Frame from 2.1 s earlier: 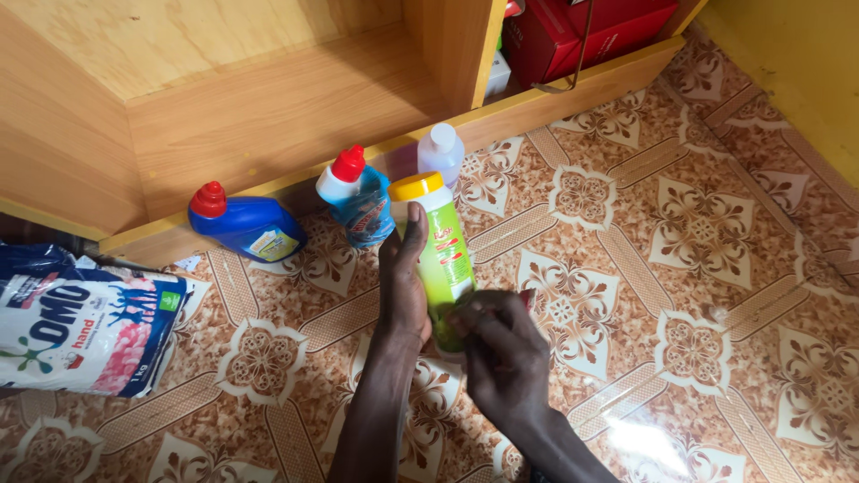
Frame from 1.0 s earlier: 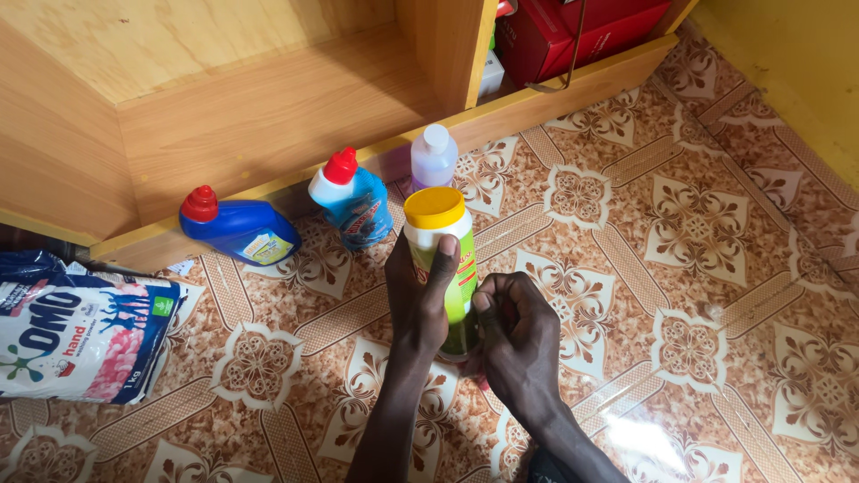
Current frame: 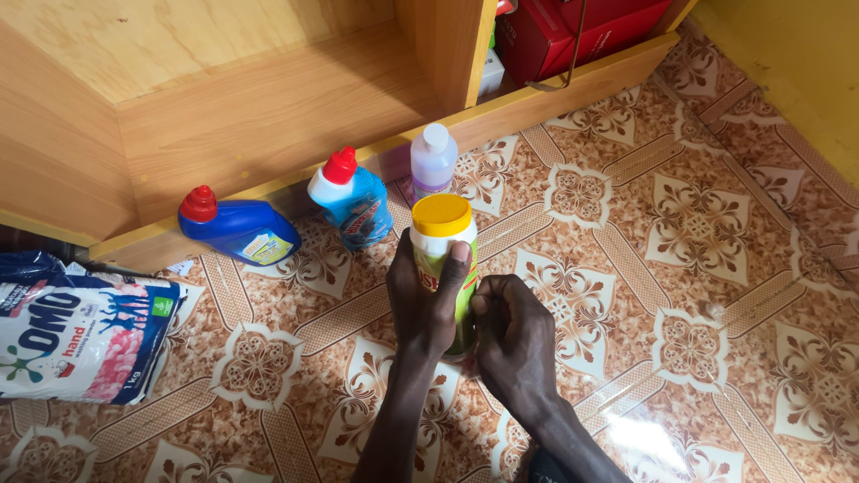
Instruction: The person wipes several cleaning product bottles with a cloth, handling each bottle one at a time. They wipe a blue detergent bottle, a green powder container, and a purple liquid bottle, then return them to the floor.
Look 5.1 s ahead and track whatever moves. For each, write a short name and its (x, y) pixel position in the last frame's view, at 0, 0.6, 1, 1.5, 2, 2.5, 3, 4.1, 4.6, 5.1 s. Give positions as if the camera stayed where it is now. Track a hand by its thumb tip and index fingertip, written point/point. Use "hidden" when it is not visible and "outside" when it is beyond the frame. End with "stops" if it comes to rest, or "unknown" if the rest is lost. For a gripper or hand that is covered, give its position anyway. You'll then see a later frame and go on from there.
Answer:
green powder container with yellow cap: (447, 272) (439, 272) (443, 275) (443, 272) (447, 281) (438, 274) (408, 271) (422, 286) (447, 328) (438, 320)
red and white cloth: (474, 369) (486, 365) (489, 366) (494, 367) (511, 368) (504, 372) (510, 369) (519, 358) (518, 350) (543, 345)
left hand: (463, 249)/(447, 230) (446, 239)/(433, 217) (464, 243)/(445, 227) (458, 246)/(441, 220) (458, 252)/(447, 225) (455, 243)/(436, 221) (417, 237)/(405, 226) (432, 245)/(435, 234) (443, 316)/(479, 269) (432, 316)/(471, 256)
right hand: (486, 311)/(481, 296) (460, 313)/(482, 287) (478, 309)/(472, 299) (472, 298)/(471, 308) (496, 313)/(497, 326) (485, 329)/(485, 343) (486, 320)/(486, 335) (508, 287)/(497, 300) (532, 274)/(519, 285) (537, 273)/(527, 290)

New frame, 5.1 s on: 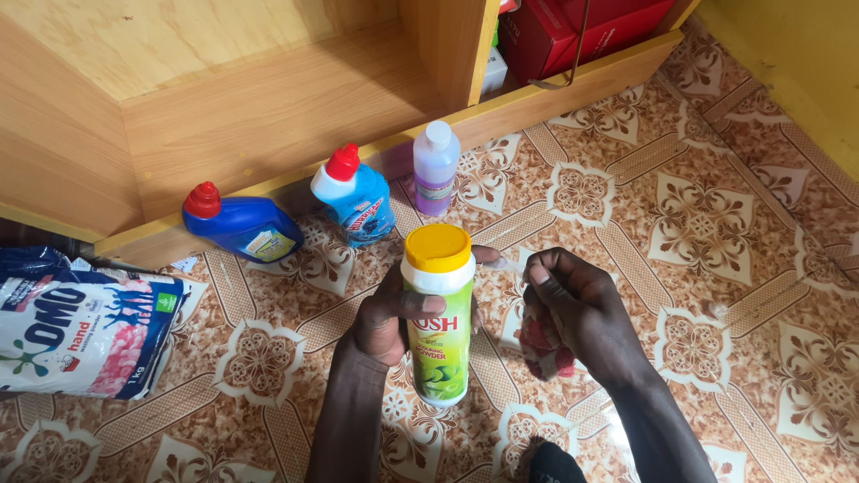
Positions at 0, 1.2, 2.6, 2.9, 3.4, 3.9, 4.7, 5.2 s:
green powder container with yellow cap: (439, 317) (449, 329) (450, 328) (450, 330) (441, 329) (425, 331) (338, 317) (330, 307)
red and white cloth: (544, 342) (540, 329) (524, 332) (520, 324) (515, 322) (509, 316) (533, 315) (536, 353)
left hand: (432, 311)/(472, 253) (446, 322)/(491, 263) (434, 317)/(483, 252) (438, 325)/(484, 258) (438, 326)/(480, 261) (422, 322)/(457, 262) (320, 308)/(368, 242) (323, 297)/(345, 236)
right hand: (538, 269)/(528, 287) (546, 266)/(531, 272) (514, 270)/(515, 249) (519, 266)/(517, 255) (517, 258)/(513, 241) (523, 244)/(513, 234) (531, 258)/(531, 270) (493, 329)/(502, 303)

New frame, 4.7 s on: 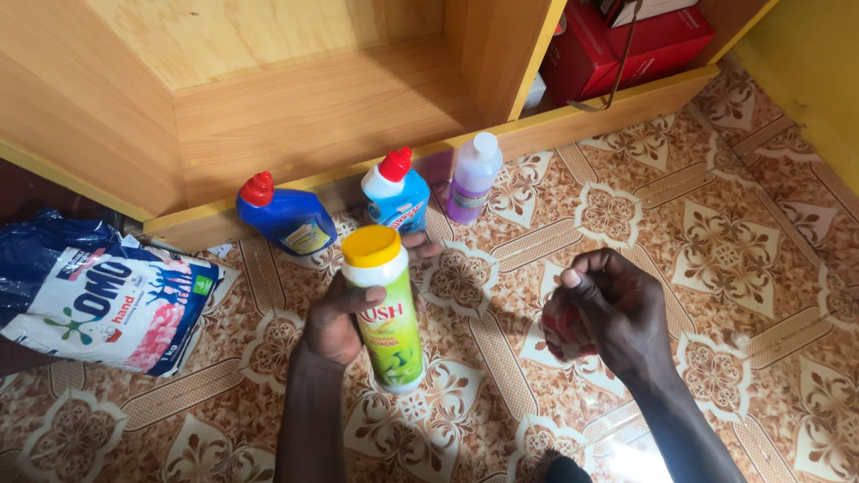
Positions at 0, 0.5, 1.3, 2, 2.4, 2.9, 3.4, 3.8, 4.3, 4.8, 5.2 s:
green powder container with yellow cap: (385, 310) (378, 300) (445, 285) (455, 303) (449, 294) (464, 319) (485, 315) (494, 322) (489, 307) (506, 338) (503, 307)
red and white cloth: (568, 326) (565, 364) (423, 325) (499, 305) (461, 302) (498, 322) (508, 324) (519, 342) (508, 319) (526, 354) (527, 313)
left hand: (373, 299)/(415, 242) (376, 289)/(395, 234) (456, 308)/(431, 261) (416, 241)/(445, 234) (421, 242)/(459, 245) (409, 249)/(457, 238) (501, 241)/(489, 236) (488, 252)/(492, 239) (507, 228)/(485, 220) (504, 250)/(510, 239) (526, 239)/(510, 218)
right hand: (570, 270)/(567, 282) (525, 337)/(531, 314) (439, 350)/(461, 268) (514, 312)/(491, 283) (440, 323)/(481, 259) (504, 315)/(470, 295) (493, 319)/(479, 324) (535, 309)/(491, 297) (471, 360)/(485, 328) (508, 380)/(475, 318) (504, 309)/(506, 293)

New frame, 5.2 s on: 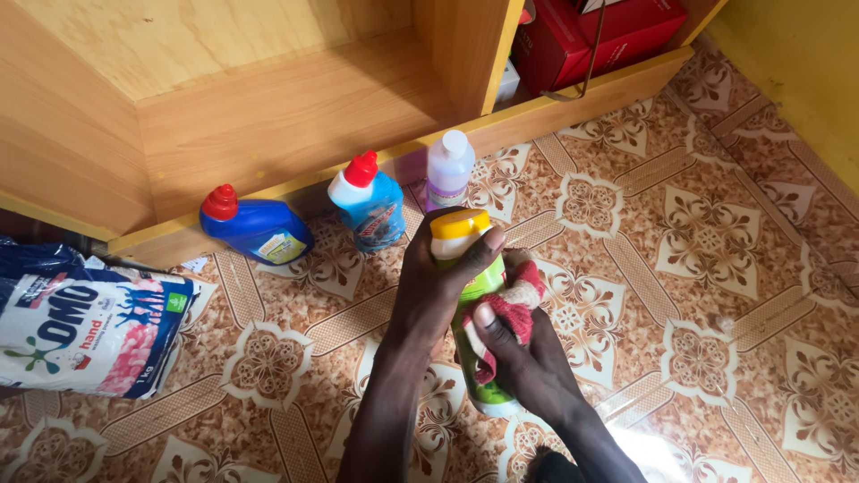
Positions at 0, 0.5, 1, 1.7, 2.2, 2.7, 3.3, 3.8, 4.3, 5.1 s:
green powder container with yellow cap: (478, 311) (459, 304) (445, 286) (452, 260) (473, 271) (481, 273) (450, 266) (436, 255) (418, 264) (462, 252)
red and white cloth: (505, 314) (556, 271) (479, 265) (456, 254) (517, 302) (509, 242) (483, 260) (463, 316) (463, 355) (511, 318)
left hand: (497, 241)/(481, 219) (458, 226)/(456, 217) (421, 207)/(424, 199) (434, 193)/(435, 187) (468, 198)/(459, 183) (432, 245)/(481, 231) (403, 230)/(461, 223) (377, 219)/(434, 203) (358, 230)/(427, 225) (483, 246)/(471, 214)
right hand: (480, 312)/(484, 294) (500, 310)/(503, 284) (484, 270)/(472, 252) (460, 289)/(486, 234) (525, 302)/(492, 287) (481, 255)/(480, 249) (467, 269)/(465, 270) (448, 340)/(446, 290) (487, 297)/(438, 300) (538, 272)/(489, 279)

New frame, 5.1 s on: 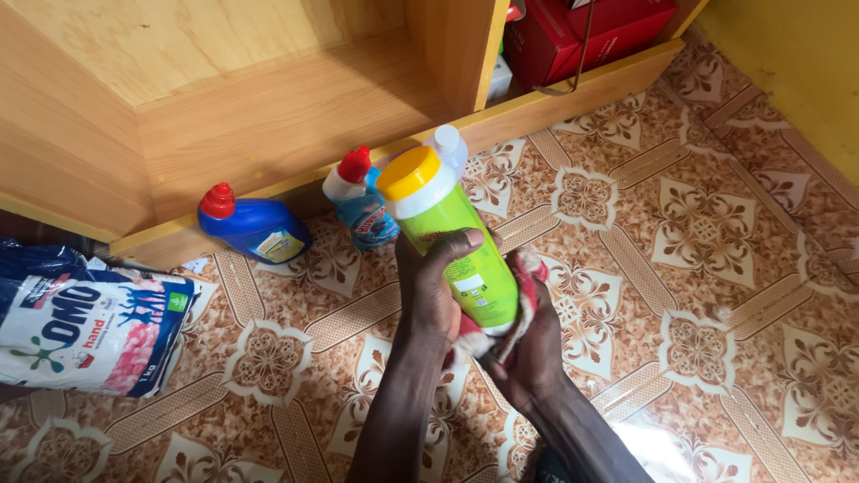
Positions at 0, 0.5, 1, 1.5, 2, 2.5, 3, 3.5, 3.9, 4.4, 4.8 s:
green powder container with yellow cap: (451, 243) (408, 238) (422, 236) (422, 237) (408, 247) (445, 264) (452, 270) (466, 283) (470, 283) (468, 307) (488, 314)
red and white cloth: (503, 309) (490, 342) (461, 361) (495, 326) (528, 299) (466, 272) (472, 278) (502, 271) (507, 285) (503, 289) (508, 306)
left hand: (471, 236)/(460, 206) (398, 222)/(409, 202) (410, 222)/(419, 201) (408, 219)/(421, 201) (387, 221)/(408, 213) (418, 224)/(480, 208) (404, 232)/(440, 216) (418, 237)/(446, 218) (415, 230)/(452, 217) (466, 236)/(465, 222) (484, 236)/(481, 222)
right hand: (528, 263)/(480, 271) (506, 327)/(481, 338) (473, 339)/(452, 338) (489, 317)/(476, 282) (532, 314)/(531, 275) (445, 310)/(459, 241) (450, 302)/(449, 281) (494, 273)/(480, 293) (507, 291)/(485, 287) (504, 296)/(494, 308) (493, 319)/(479, 291)

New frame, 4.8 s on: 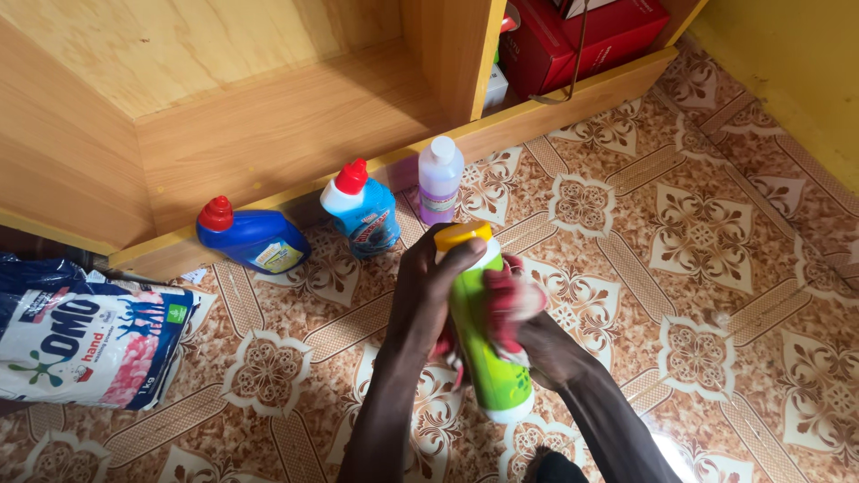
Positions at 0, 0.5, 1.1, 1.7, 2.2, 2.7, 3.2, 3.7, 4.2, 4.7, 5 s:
green powder container with yellow cap: (486, 323) (473, 338) (476, 328) (467, 355) (468, 323) (495, 290) (458, 292) (453, 303) (464, 298) (460, 301) (478, 297)
red and white cloth: (506, 314) (502, 309) (492, 326) (491, 349) (485, 323) (523, 309) (522, 305) (471, 350) (476, 343) (469, 346) (490, 343)
left hand: (480, 246)/(478, 231) (461, 251)/(459, 248) (495, 252)/(488, 243) (462, 271)/(470, 257) (474, 247)/(478, 241) (492, 295)/(492, 242) (489, 306)/(487, 268) (470, 345)/(476, 293) (480, 340)/(470, 292) (477, 341)/(477, 292) (491, 337)/(482, 288)
right hand: (492, 327)/(478, 299) (506, 348)/(485, 317) (468, 356)/(453, 339) (481, 326)/(457, 320) (445, 350)/(435, 321) (467, 317)/(483, 278) (472, 323)/(489, 275) (495, 296)/(510, 232) (500, 254)/(507, 259) (491, 299)/(496, 242) (520, 248)/(529, 261)

